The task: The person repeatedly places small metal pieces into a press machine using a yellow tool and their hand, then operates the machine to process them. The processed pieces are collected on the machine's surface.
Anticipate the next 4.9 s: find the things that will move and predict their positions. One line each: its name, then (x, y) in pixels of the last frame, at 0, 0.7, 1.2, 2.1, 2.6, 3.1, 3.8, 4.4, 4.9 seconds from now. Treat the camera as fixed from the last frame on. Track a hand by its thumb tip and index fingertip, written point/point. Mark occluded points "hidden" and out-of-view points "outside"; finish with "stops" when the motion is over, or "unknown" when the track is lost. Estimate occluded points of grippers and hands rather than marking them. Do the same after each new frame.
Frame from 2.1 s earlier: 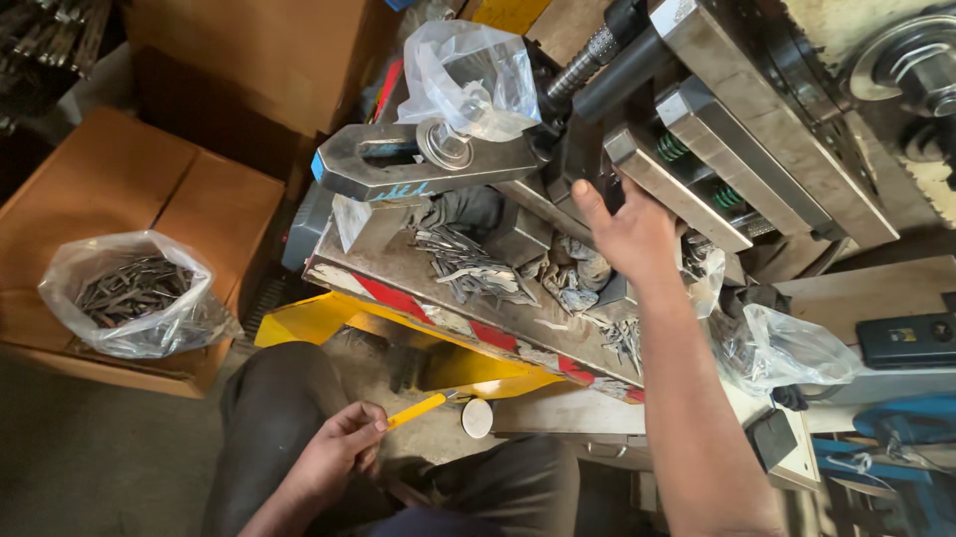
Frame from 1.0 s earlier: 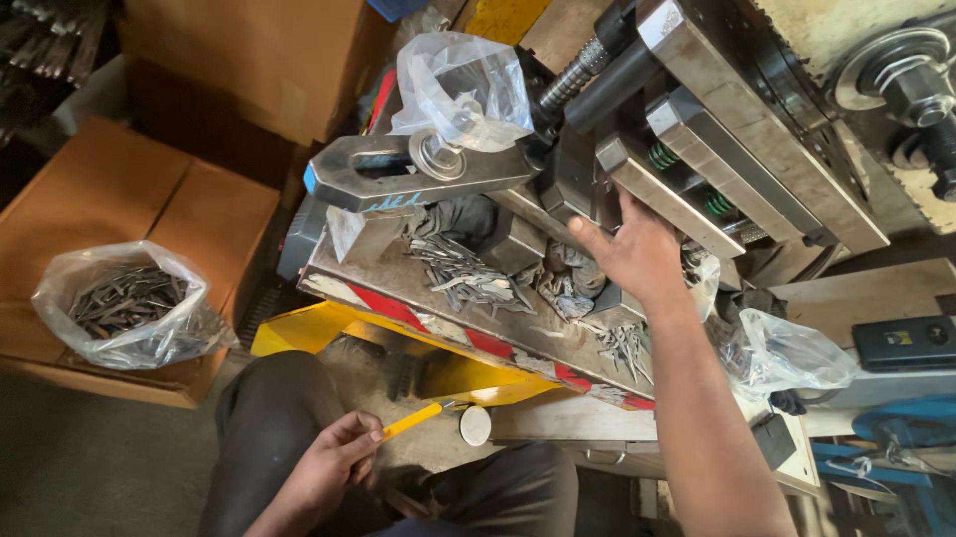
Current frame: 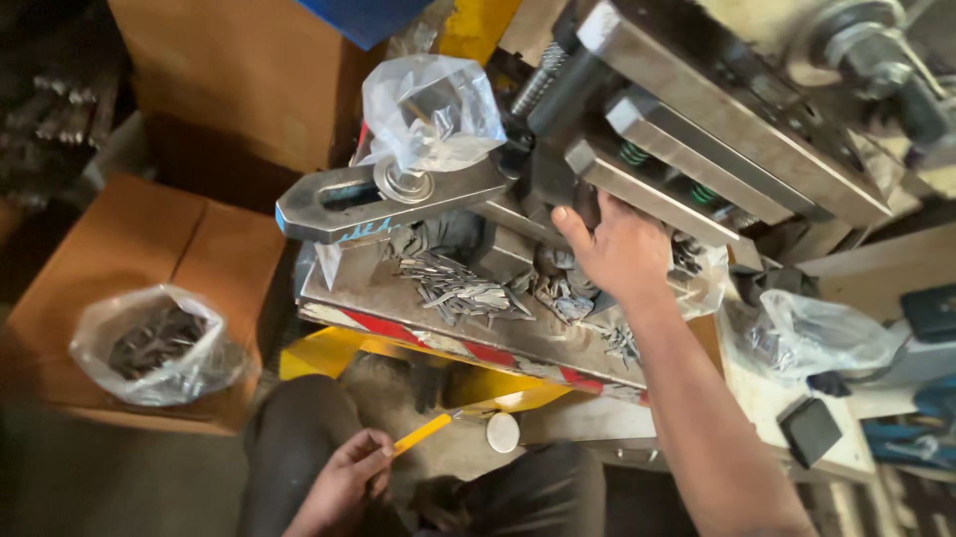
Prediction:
yellow-handled tool: (421, 434) (411, 439) (418, 434) (423, 438) (426, 440) (420, 391) (581, 203) (567, 209) (586, 208)
right hand: (561, 214)/(606, 172) (640, 357)/(658, 342) (615, 373)/(614, 384) (623, 372)/(626, 387) (619, 363)/(622, 377) (620, 377)/(622, 385) (616, 383)/(624, 394) (615, 383)/(622, 387) (612, 380)/(619, 386)

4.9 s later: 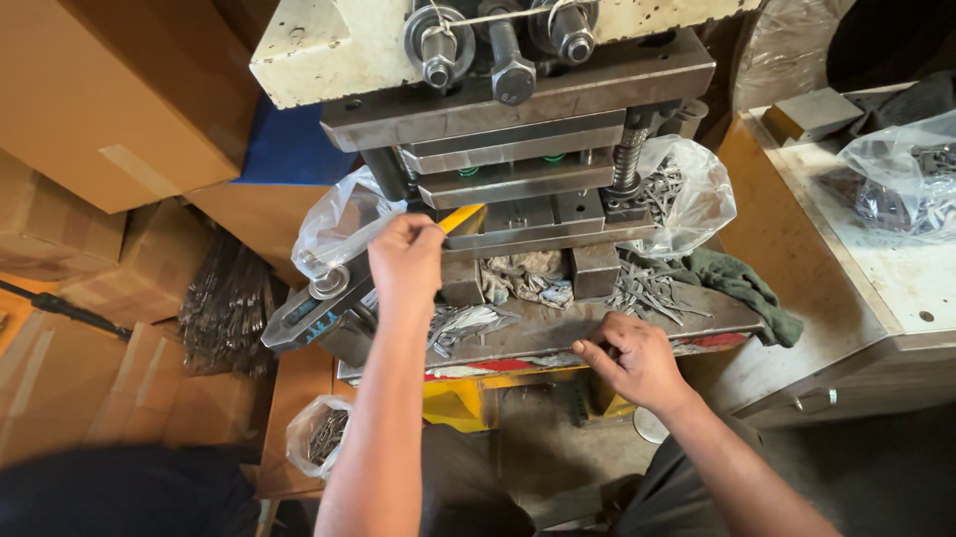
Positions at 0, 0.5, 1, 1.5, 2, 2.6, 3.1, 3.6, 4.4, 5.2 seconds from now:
yellow-handled tool: (459, 218) (464, 225) (422, 301) (505, 450) (502, 447) (495, 448) (490, 447) (488, 447) stops
left hand: (435, 226)/(436, 223) (441, 245)/(439, 243) (399, 345)/(399, 345) (478, 467)/(477, 470) (478, 466)/(477, 468) (472, 471)/(470, 472) (466, 467)/(465, 469) stops
right hand: (576, 348)/(595, 348) (576, 348)/(594, 348) (565, 343)/(573, 336) (430, 254)/(456, 188) (375, 259)/(368, 248) (400, 306)/(390, 272) (437, 252)/(463, 195) (442, 244)/(447, 237) (438, 260)/(436, 189) (440, 245)/(442, 170)

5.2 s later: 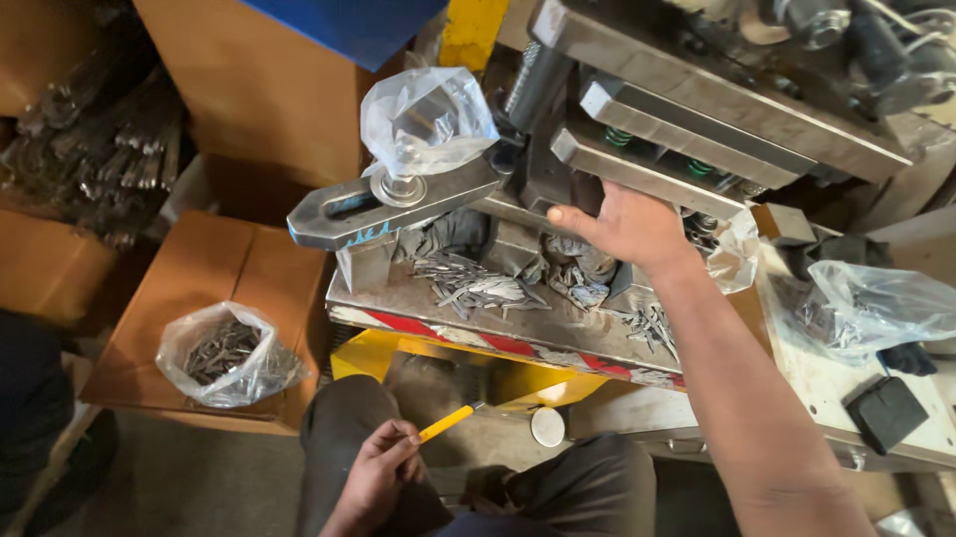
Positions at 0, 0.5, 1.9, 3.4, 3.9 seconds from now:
right hand: (551, 219)/(579, 146) (558, 312)/(560, 303) (583, 364)/(591, 360) (572, 200)/(592, 167) (561, 197)/(586, 161)

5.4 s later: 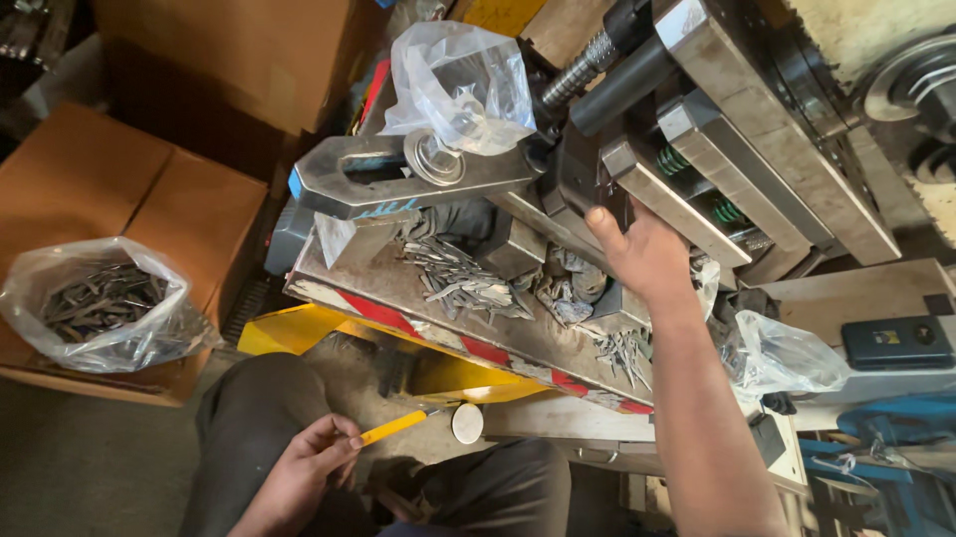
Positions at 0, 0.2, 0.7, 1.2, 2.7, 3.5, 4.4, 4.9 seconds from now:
yellow-handled tool: (393, 427) (397, 425) (391, 424) (442, 366) (641, 240) (632, 232) (626, 220) (639, 225)
left hand: (356, 441)/(357, 444) (357, 441)/(359, 443) (353, 440)/(351, 440) (397, 395)/(399, 390) (633, 244)/(629, 237) (623, 239)/(621, 232) (620, 220)/(615, 214) (636, 223)/(629, 218)
right hand: (589, 214)/(631, 176) (590, 222)/(621, 176) (571, 234)/(634, 171) (615, 334)/(645, 306) (604, 375)/(604, 358) (598, 375)/(600, 359) (595, 377)/(598, 361) (669, 334)/(724, 290)

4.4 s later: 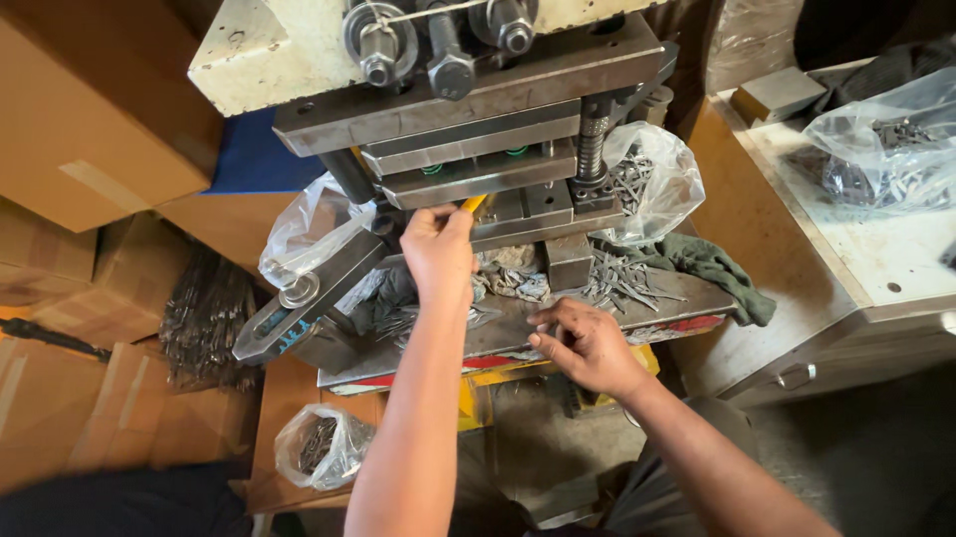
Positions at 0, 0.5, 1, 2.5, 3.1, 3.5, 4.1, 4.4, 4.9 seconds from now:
yellow-handled tool: (471, 206) (474, 204) (480, 203) (484, 449) (491, 446) (490, 448) (492, 450) (493, 441) (476, 441)
left hand: (463, 211)/(459, 210) (466, 207)/(464, 205) (469, 209)/(468, 207) (462, 460)/(459, 454) (470, 467)/(467, 464) (469, 471)/(467, 467) (470, 471)/(469, 466) (469, 467)/(468, 460) (457, 468)/(459, 466)
right hand: (535, 341)/(538, 325) (537, 274)/(546, 204) (522, 262)/(523, 188) (599, 215)/(603, 203) (512, 242)/(510, 191) (517, 239)/(512, 202) (539, 217)/(540, 199) (509, 249)/(525, 190) (489, 213)/(518, 155)

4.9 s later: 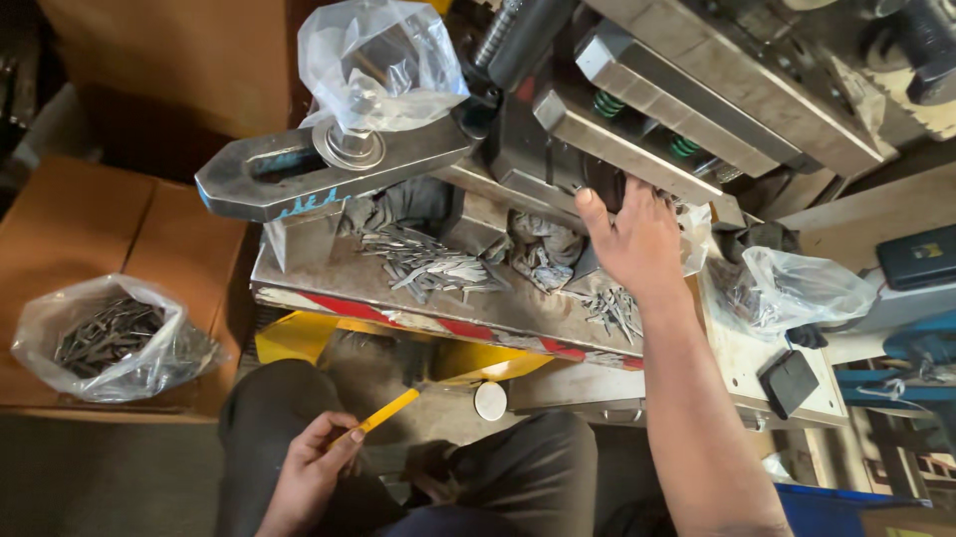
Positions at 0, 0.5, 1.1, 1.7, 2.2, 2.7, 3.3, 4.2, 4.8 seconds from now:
yellow-handled tool: (388, 409) (393, 408) (392, 399) (400, 412) stops
left hand: (357, 434)/(358, 432) (363, 434)/(362, 428) (360, 432)/(361, 430) (368, 435)/(371, 430) (371, 436)/(373, 429) (373, 435)/(374, 428) (376, 435)/(377, 428) stops
right hand: (582, 197)/(630, 156) (579, 196)/(636, 163) (571, 181)/(620, 158) (607, 318)/(613, 300) (606, 323)/(604, 308) (621, 348)/(638, 330) (563, 347)/(599, 303) (614, 316)/(612, 303) (579, 320)/(584, 317)

